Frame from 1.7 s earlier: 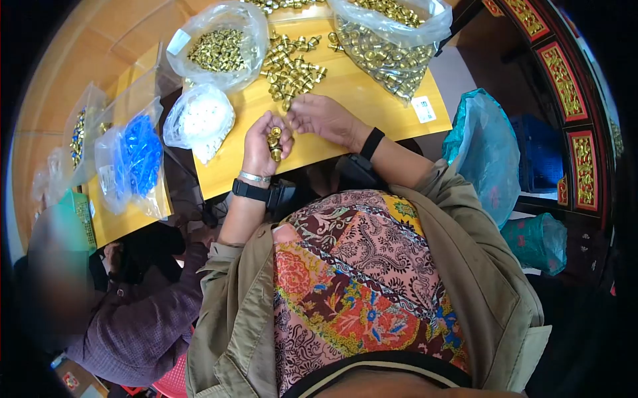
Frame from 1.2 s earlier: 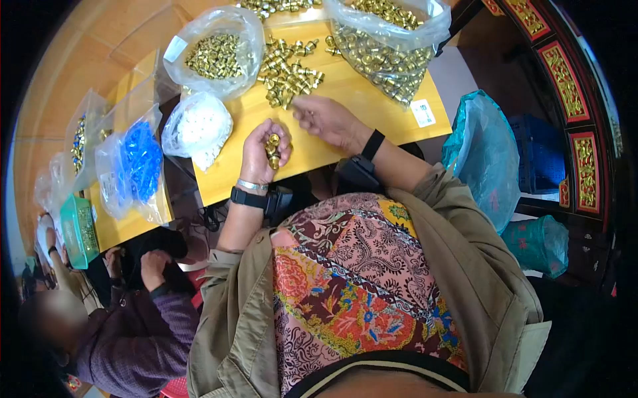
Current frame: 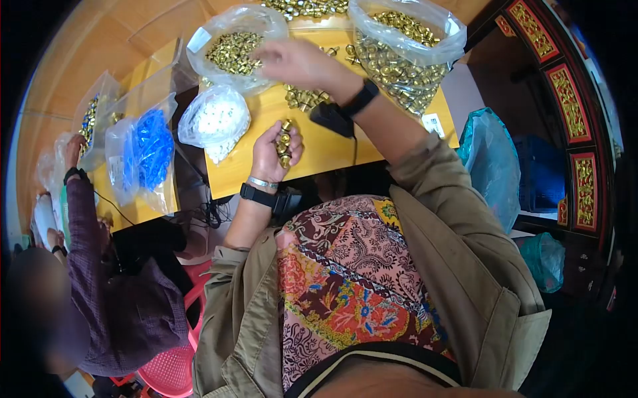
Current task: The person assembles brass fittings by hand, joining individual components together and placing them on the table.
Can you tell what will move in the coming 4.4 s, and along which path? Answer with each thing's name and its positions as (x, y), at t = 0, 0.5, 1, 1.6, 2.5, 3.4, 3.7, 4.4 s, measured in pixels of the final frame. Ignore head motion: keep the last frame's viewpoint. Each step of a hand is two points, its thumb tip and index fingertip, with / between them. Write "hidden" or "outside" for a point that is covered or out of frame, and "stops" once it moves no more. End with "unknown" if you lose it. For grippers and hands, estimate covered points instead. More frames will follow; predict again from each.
handful of brass fittings: (284, 144) (279, 141) (307, 116) outside hidden hidden hidden hidden
pile of loose brass fittings: (304, 97) (304, 97) (304, 97) (304, 97) (304, 97) (307, 76) (302, 82) (312, 80)
left hand: (278, 121)/(292, 133) (271, 118)/(288, 123) (319, 111)/(316, 107) (284, 129)/(284, 124) (287, 125)/(287, 122) (304, 86)/(297, 80) (297, 87)/(287, 73) (309, 126)/(288, 105)
right hand: (258, 75)/(255, 58) (289, 119)/(283, 122) (314, 95)/(302, 104) outside (332, 77)/(332, 61) (293, 50)/(296, 37) (280, 60)/(281, 53) (345, 104)/(338, 80)

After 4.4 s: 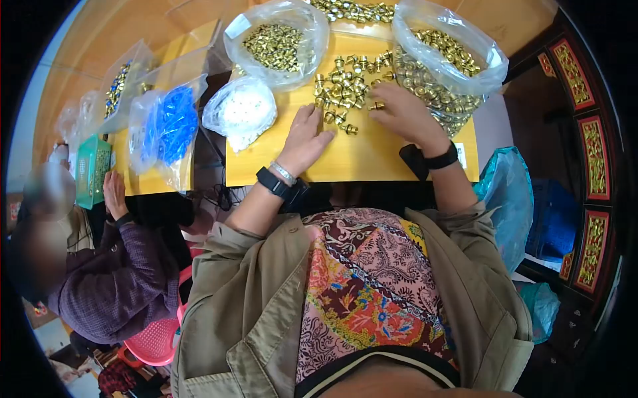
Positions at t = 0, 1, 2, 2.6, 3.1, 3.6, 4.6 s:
left hand: (333, 134)/(317, 108) (330, 161)/(331, 136) (331, 151)/(330, 126) (286, 148)/(274, 120) (98, 74)/(95, 66) (216, 147)/(224, 136) (272, 143)/(278, 144)
right hand: (373, 118)/(371, 92) (354, 126)/(354, 116) (381, 115)/(381, 117) (382, 116)/(382, 117) stops

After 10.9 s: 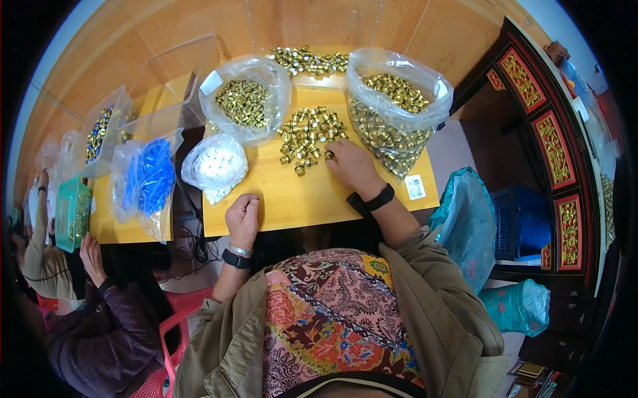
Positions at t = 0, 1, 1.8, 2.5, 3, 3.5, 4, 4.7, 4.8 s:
right hand: (332, 161)/(331, 150) (594, 222)/(599, 233) (597, 228)/(598, 231) (596, 224)/(605, 230) (597, 223)/(606, 230) (595, 223)/(605, 230) (602, 224)/(605, 226) (596, 219)/(600, 225) (597, 221)/(603, 224)

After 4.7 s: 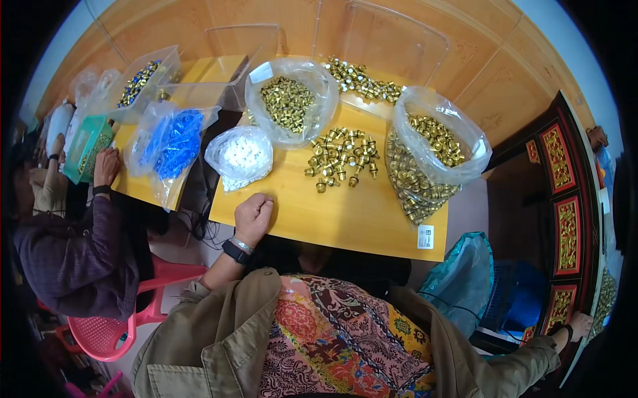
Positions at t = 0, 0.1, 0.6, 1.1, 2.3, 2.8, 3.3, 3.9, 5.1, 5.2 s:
brass fitting: hidden hidden hidden hidden hidden (370, 172) (357, 179) (321, 194) (318, 196) (312, 192)
left hand: (269, 202)/(270, 202) (269, 202)/(270, 203) (269, 202)/(269, 203) (271, 203)/(271, 203) (327, 228)/(330, 222) (317, 206)/(324, 209) (316, 193)/(325, 198) (314, 184)/(322, 197) stops

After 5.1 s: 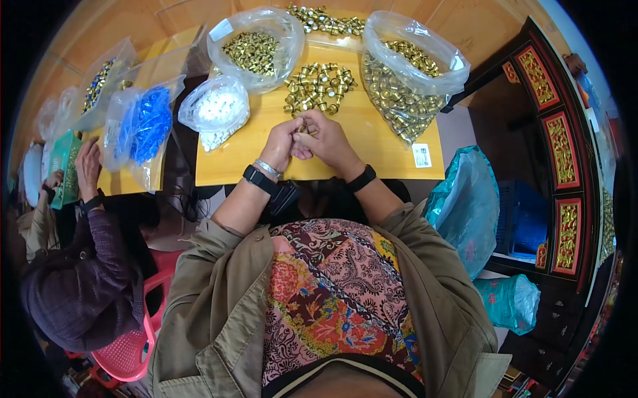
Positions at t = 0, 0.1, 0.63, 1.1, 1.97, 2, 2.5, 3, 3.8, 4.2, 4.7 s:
brass fitting: (303, 128) (297, 126) (298, 123) (299, 126) (279, 129) (276, 132) (277, 139) (284, 140) (286, 143) stops
brass fitting: hidden hidden hidden hidden hidden hidden (293, 112) (305, 105) (292, 128) stops
left hand: (298, 117)/(312, 131) (295, 113)/(309, 129) (296, 109)/(290, 134) (296, 115)/(297, 135) (274, 121)/(286, 130) (272, 122)/(285, 130) (277, 125)/(286, 133) (281, 121)/(297, 128) (286, 119)/(298, 129) (289, 119)/(302, 132) (292, 121)/(304, 132)
right hand: (298, 137)/(300, 120) (298, 135)/(299, 116) (305, 129)/(300, 120) (305, 133)/(301, 123) (283, 41)/(285, 33) (286, 45)/(288, 38) (296, 116)/(299, 110) (303, 108)/(305, 106) (294, 139)/(293, 121) stops

